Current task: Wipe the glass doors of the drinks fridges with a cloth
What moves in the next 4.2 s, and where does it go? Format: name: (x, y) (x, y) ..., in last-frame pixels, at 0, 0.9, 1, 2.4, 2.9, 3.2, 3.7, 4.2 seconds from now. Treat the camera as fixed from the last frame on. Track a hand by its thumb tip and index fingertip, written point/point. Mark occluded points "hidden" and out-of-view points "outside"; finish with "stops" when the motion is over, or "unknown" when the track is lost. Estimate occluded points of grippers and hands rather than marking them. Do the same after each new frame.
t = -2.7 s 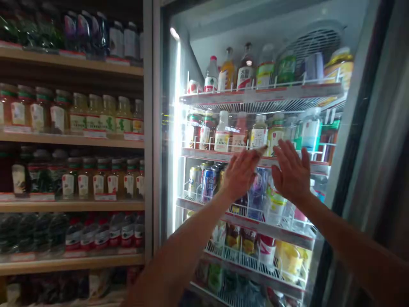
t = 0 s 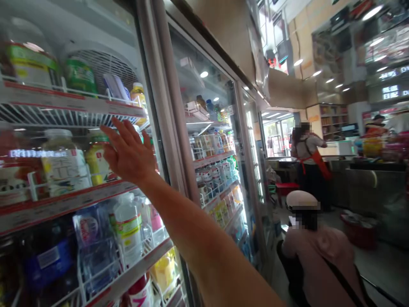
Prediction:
right hand: (106, 146)/(102, 127) (112, 151)/(107, 133) (114, 152)/(107, 134) (77, 191)/(78, 161) (81, 193)/(79, 163) (83, 193)/(81, 164) stops

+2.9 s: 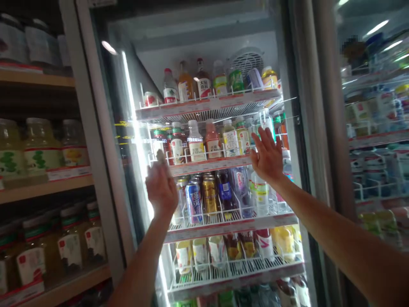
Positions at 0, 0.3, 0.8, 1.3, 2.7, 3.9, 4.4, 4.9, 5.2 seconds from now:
small grey wiping cloth: (160, 161) (196, 181) (144, 188) (189, 186) (247, 109) hidden (270, 69) (293, 103) (268, 177)
left hand: (179, 180)/(171, 165) (188, 196)/(186, 182) (174, 206)/(166, 194) (197, 208)/(195, 196) (241, 128)/(253, 109) unknown
right hand: (251, 151)/(251, 133) (252, 152)/(251, 133) (253, 152)/(251, 133) (253, 151)/(251, 135) (276, 151)/(280, 131) unknown

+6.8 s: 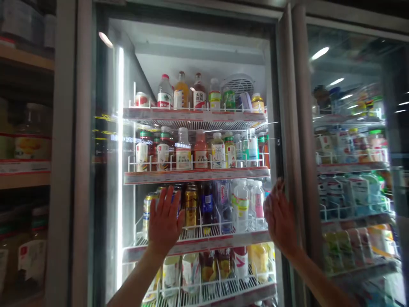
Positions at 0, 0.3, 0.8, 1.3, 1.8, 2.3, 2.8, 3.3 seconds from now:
small grey wiping cloth: (276, 189) (278, 174) (235, 184) (217, 198) (267, 177) (243, 184) (215, 198) (246, 156)
right hand: (268, 214)/(273, 200) (265, 202)/(271, 187) (236, 206)/(235, 191) (228, 210)/(226, 195) (247, 199)/(252, 184) (235, 210)/(235, 195) (229, 207)/(225, 192) (240, 177)/(239, 163)

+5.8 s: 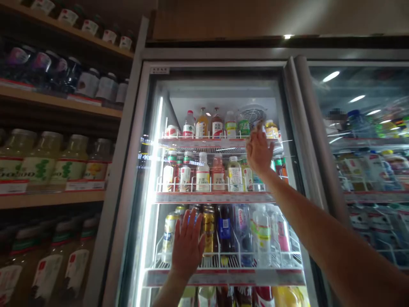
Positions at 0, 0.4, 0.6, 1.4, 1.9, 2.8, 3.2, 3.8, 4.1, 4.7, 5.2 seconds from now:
small grey wiping cloth: (257, 130) (255, 129) (219, 155) (172, 136) (163, 131) (149, 147) (174, 145) (235, 165) (185, 152) (220, 164) (185, 169)
left hand: (201, 233)/(201, 216) (201, 232)/(201, 215) (201, 233)/(202, 216) (193, 139)/(188, 130) (188, 140)/(184, 130) (174, 157)/(170, 143) (200, 159)/(195, 144) (221, 177)/(226, 161) (201, 166)/(199, 150) (214, 182)/(219, 167) (192, 186)/(194, 169)
right hand: (242, 150)/(240, 135) (241, 149)/(240, 137) (223, 172)/(217, 158) (258, 164)/(258, 150) (258, 164)/(258, 151) stops

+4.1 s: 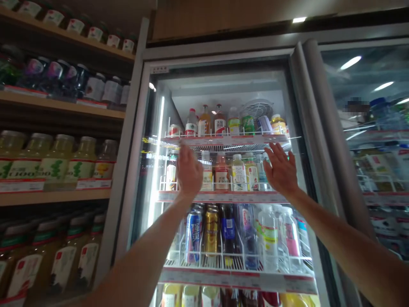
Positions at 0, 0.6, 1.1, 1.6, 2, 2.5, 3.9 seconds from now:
small grey wiping cloth: (185, 151) (221, 162) (185, 168) (149, 167) (144, 176) (189, 162) (194, 227)
left hand: (202, 165)/(199, 148) (215, 181)/(220, 166) (192, 185)/(194, 168) (179, 182)/(176, 165) (172, 191)/(167, 174) (206, 187)/(204, 167) (186, 246)/(192, 229)
right hand: (265, 162)/(264, 148) (266, 162)/(264, 149) (266, 163)/(265, 149) (266, 163)/(265, 149) (266, 162)/(265, 149) (261, 169)/(260, 153) (256, 187)/(251, 171)

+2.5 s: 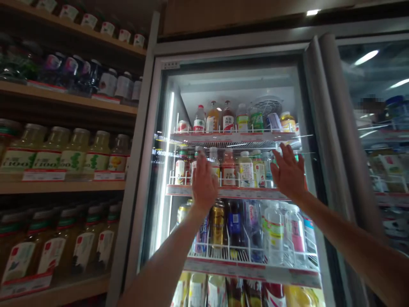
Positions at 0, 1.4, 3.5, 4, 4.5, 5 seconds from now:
small grey wiping cloth: (201, 157) (204, 219) hidden hidden (152, 62) (170, 108)
metal-framed glass fridge door: (226, 225) (226, 225) hidden hidden hidden outside
left hand: (217, 181)/(216, 162) (197, 236)/(204, 220) outside unknown
right hand: (271, 166)/(271, 150) (265, 184)/(262, 168) unknown

